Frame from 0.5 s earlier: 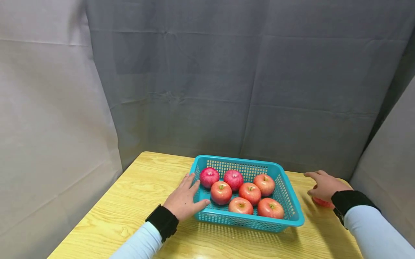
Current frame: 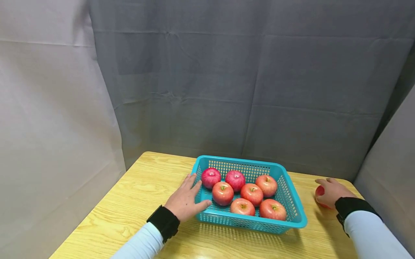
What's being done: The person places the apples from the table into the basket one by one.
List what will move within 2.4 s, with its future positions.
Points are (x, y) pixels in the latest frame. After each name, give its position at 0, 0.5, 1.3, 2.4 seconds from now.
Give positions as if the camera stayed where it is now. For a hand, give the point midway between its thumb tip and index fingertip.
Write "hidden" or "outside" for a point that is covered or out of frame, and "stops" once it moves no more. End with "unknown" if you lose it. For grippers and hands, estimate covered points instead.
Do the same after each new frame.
dark red apple: (323, 196) (324, 194) (321, 188) (256, 177)
right hand: (320, 189) (323, 191) (321, 186) (258, 175)

